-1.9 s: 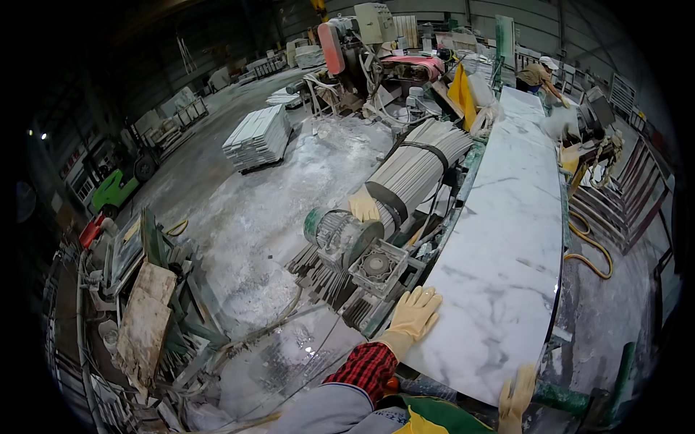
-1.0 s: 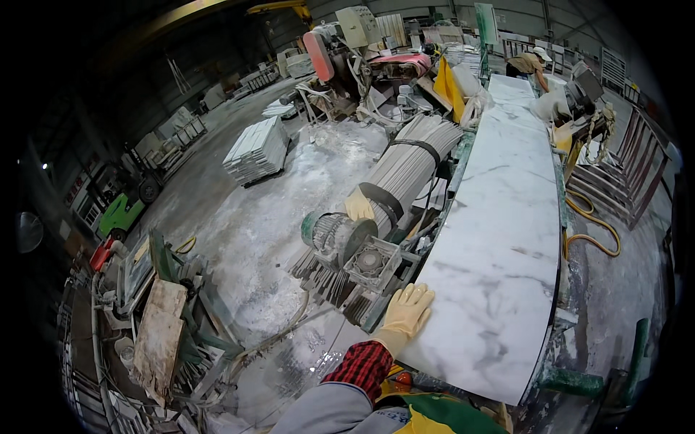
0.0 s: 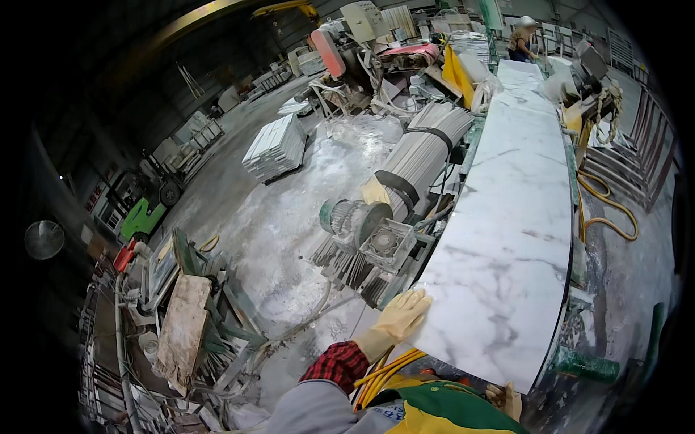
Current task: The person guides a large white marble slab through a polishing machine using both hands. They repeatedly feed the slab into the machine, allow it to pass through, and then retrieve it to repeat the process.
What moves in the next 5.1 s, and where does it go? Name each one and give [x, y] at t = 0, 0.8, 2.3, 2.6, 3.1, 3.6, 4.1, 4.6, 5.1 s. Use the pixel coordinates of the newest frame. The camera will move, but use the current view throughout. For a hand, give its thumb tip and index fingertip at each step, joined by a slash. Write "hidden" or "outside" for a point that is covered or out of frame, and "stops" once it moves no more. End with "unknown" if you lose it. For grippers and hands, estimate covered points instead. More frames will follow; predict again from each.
white marble slab with bold grey veins: [492, 307] [494, 312] [492, 315] [485, 311] [489, 315] [531, 326] [618, 405] outside hidden
left hand: [421, 317]/[429, 299] [452, 282]/[456, 263] [453, 277]/[458, 257] [456, 257]/[461, 237] [481, 232]/[480, 226] [502, 225]/[481, 219] [604, 325]/[588, 333] [611, 390]/[599, 386] [625, 387]/[613, 393]
right hand: [511, 381]/[504, 396] [492, 395]/[502, 382] [491, 396]/[485, 407] [469, 408]/[476, 399] [450, 390]/[464, 377] [498, 402]/[485, 398] unknown

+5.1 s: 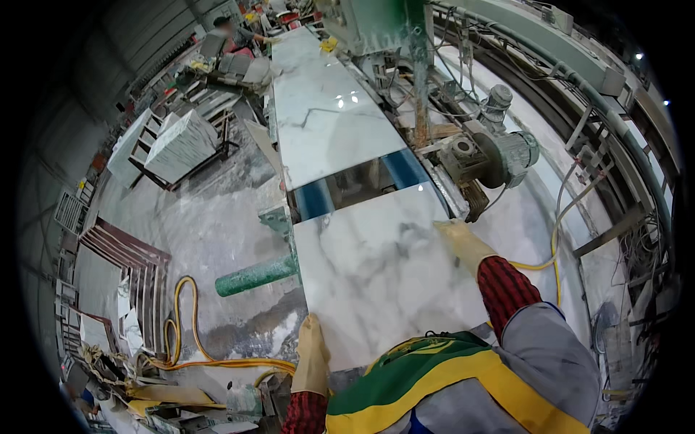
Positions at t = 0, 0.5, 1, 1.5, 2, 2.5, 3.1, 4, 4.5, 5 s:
white marble slab with bold grey veins: [384, 278] [371, 245] [367, 229] [369, 224] [367, 219] [363, 216] [361, 204] [360, 195] stops
left hand: [310, 314]/[323, 316] [308, 286]/[320, 290] [304, 269]/[311, 276] [300, 262]/[309, 268] [300, 258]/[307, 264] [300, 257]/[300, 266] [306, 253]/[306, 266] [297, 331]/[308, 334] [320, 333]/[329, 332] [333, 358]/[338, 355]
right hand: [444, 235]/[435, 224] [459, 271]/[456, 269] [453, 251]/[453, 256] [454, 255]/[459, 250] [447, 243]/[451, 248] [442, 237]/[443, 242] [448, 247]/[443, 236] [323, 295]/[313, 285] [360, 271]/[352, 267] [420, 245]/[411, 242]

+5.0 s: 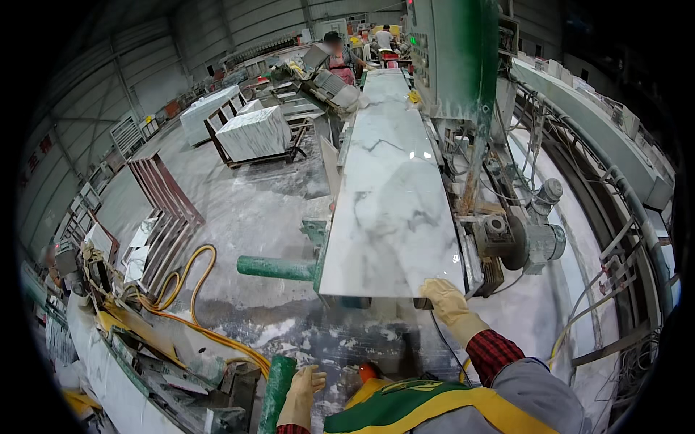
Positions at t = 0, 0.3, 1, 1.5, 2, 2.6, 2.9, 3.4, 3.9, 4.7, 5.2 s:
white marble slab with bold grey veins: [391, 237] [401, 241] [368, 238] stops
white marble slab with faint grey veins: [125, 391] [125, 391] [125, 391] [125, 391] outside outside outside outside outside stops
left hand: [309, 365]/[315, 366] [318, 413]/[323, 413] outside outside outside outside outside outside outside stops
right hand: [428, 297]/[421, 291] [444, 297]/[438, 291] [436, 428]/[437, 426] outside outside outside outside outside outside outside outside

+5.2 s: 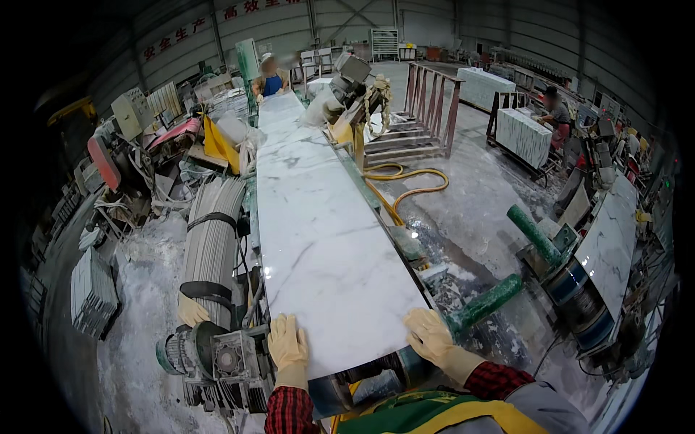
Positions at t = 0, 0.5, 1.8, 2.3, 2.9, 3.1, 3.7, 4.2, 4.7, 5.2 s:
white marble slab with faint grey veins: [338, 295] [336, 299] [339, 302] [339, 307] [343, 312] [341, 313] [343, 319] [344, 320] [348, 326] [351, 327]
left hand: [301, 332]/[291, 317] [301, 332]/[291, 318] [303, 335]/[291, 321] [300, 339]/[289, 325] [300, 337]/[289, 324] [299, 338]/[290, 325] [300, 341]/[289, 328] [300, 344]/[289, 331] [301, 348]/[290, 334] [302, 350]/[291, 337]
right hand: [410, 336]/[407, 319] [405, 328]/[400, 313] [385, 281]/[381, 271] [382, 277]/[378, 266] [408, 321]/[403, 307] [414, 333]/[410, 319] [424, 343]/[421, 331] [424, 348]/[422, 332] [426, 351]/[425, 335] [429, 353]/[426, 339]

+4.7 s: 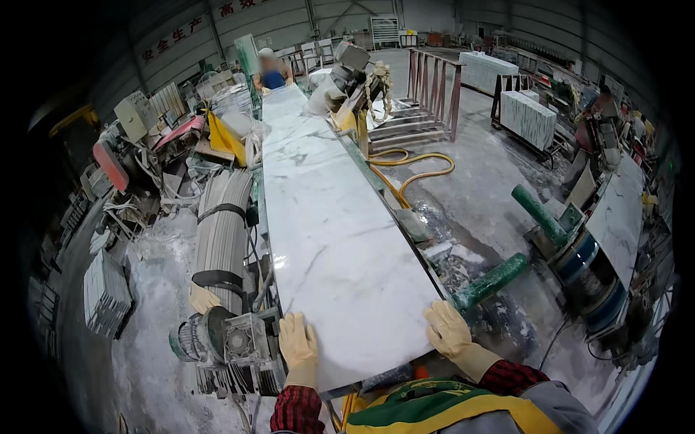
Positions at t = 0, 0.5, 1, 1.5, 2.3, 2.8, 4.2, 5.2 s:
white marble slab with faint grey veins: [354, 303] [357, 304] [356, 307] [359, 313] [360, 317] [360, 320] [462, 297] [572, 305]
left hand: [310, 328]/[299, 315] [311, 330]/[300, 317] [312, 333]/[301, 319] [314, 337]/[302, 322] [313, 345]/[302, 328] [309, 332]/[298, 314] [377, 281]/[364, 285] [547, 267]/[538, 274]
right hand: [431, 328]/[429, 312] [434, 331]/[432, 316] [443, 341]/[439, 326] [453, 355]/[448, 341] [424, 363]/[427, 374] [424, 381]/[423, 373] [506, 345]/[500, 336] [603, 319]/[597, 327]

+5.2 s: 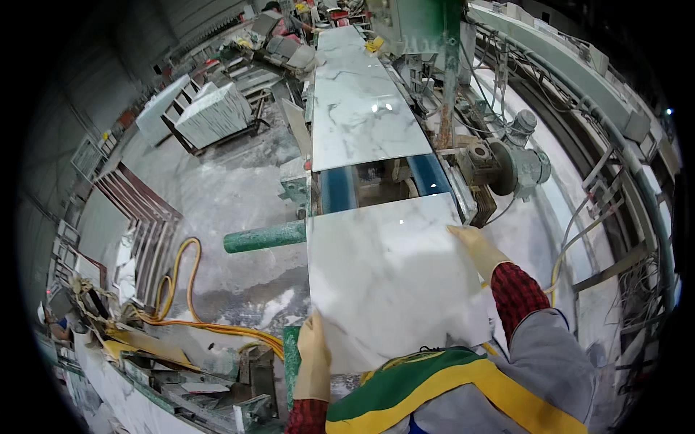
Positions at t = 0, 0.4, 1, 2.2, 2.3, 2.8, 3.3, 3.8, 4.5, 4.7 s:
white marble slab with faint grey veins: [393, 280] [393, 255] [388, 229] [392, 215] [383, 219] [389, 220] [383, 202] [380, 202] [381, 186] [379, 187]
left hand: [317, 312]/[322, 316] [320, 279]/[318, 285] [314, 253]/[319, 262] [318, 230]/[323, 242] [313, 232]/[319, 243] [316, 240]/[322, 248] [323, 256]/[330, 263] [326, 266]/[343, 267] [326, 262]/[341, 255] [327, 261]/[341, 255]
right hand: [447, 228]/[450, 231] [470, 237]/[464, 242] [460, 261]/[459, 263] [458, 247]/[461, 254] [454, 251]/[456, 255] [457, 246]/[455, 246] [425, 227]/[426, 218] [411, 236]/[404, 220] [326, 262]/[315, 250] [326, 260]/[317, 253]

